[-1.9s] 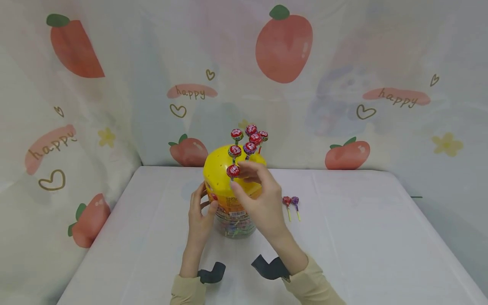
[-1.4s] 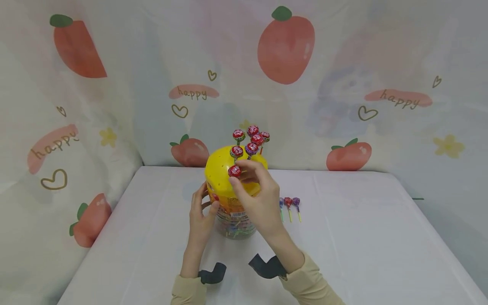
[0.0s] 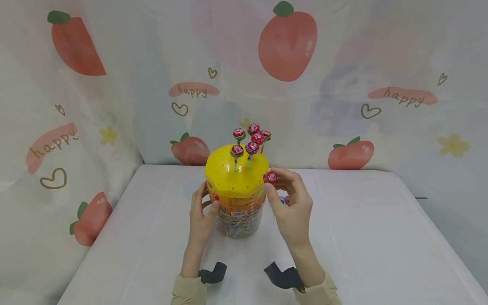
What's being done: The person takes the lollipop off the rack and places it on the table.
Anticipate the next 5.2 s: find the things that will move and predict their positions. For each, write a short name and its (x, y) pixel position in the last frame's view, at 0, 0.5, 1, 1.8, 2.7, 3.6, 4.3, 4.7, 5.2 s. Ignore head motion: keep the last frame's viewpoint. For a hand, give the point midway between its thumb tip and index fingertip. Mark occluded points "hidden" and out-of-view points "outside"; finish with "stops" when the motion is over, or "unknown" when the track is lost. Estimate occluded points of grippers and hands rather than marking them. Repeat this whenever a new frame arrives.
red lollipop with green stick: (269, 178) (290, 181) (307, 183) (309, 192) (306, 200) stops
right hand: (277, 178) (298, 180) (315, 181) (315, 190) (315, 196) (317, 199) (323, 187) (317, 182) (295, 179)

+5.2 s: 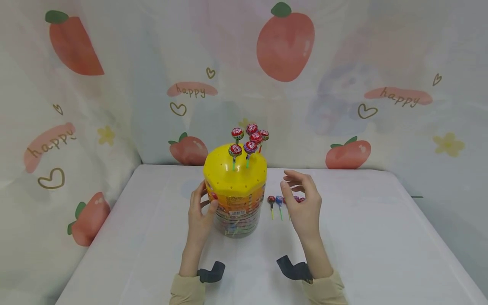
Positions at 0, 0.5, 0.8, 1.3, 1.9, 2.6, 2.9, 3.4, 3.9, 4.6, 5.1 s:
purple lollipop with green stick: (250, 148) (250, 148) (250, 148) (251, 147) (252, 146) (279, 165) (286, 176) (297, 178) (305, 184) (313, 193) (312, 198)
right hand: (293, 178) (274, 166) (265, 157) (260, 150) (261, 146) (288, 165) (294, 175) (306, 178) (314, 183) (321, 190) (321, 195)

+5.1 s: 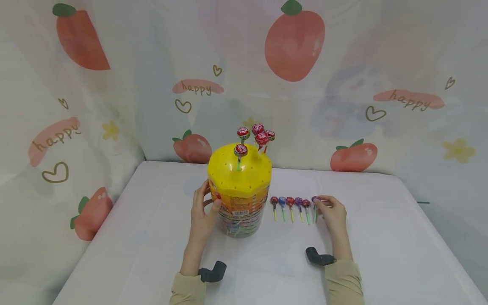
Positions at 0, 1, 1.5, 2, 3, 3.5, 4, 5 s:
right hand: (325, 197) (325, 201) (331, 192) (329, 185) (302, 154) (284, 141) (277, 136) (285, 131)

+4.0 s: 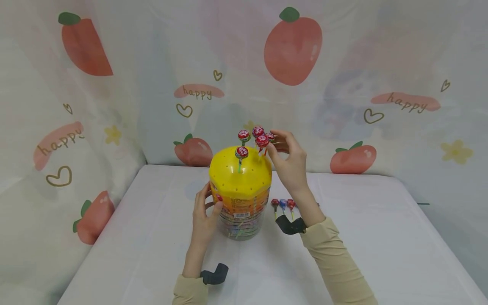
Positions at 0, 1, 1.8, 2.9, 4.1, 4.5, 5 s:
green and red lollipop with red stick: (271, 137) (277, 133) (295, 171) (289, 202) (278, 222) stops
right hand: (277, 138) (284, 133) (304, 170) (297, 201) (287, 220) stops

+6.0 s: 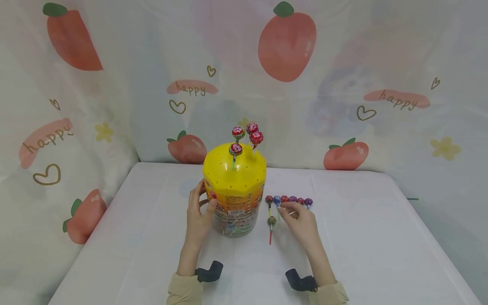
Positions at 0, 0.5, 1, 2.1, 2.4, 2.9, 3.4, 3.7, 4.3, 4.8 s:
green and red lollipop with green stick: (236, 150) (236, 150) (236, 150) (235, 150) (236, 149) (237, 147) (256, 156) (264, 168) (277, 187) (281, 197)
right hand: (288, 207) (286, 201) (276, 186) (244, 153) (243, 151) (246, 148) (264, 157) (272, 167) (284, 186) (288, 196)

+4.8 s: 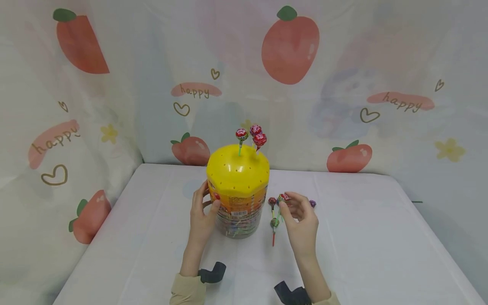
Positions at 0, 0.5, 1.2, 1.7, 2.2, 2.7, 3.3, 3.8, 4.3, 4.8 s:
green and red lollipop with green stick: (284, 198) (289, 202) (290, 208) (285, 219) (283, 222) stops
right hand: (291, 197) (295, 201) (297, 209) (292, 216) (291, 220) (291, 221) (297, 217) (301, 208) (301, 199) (289, 176)

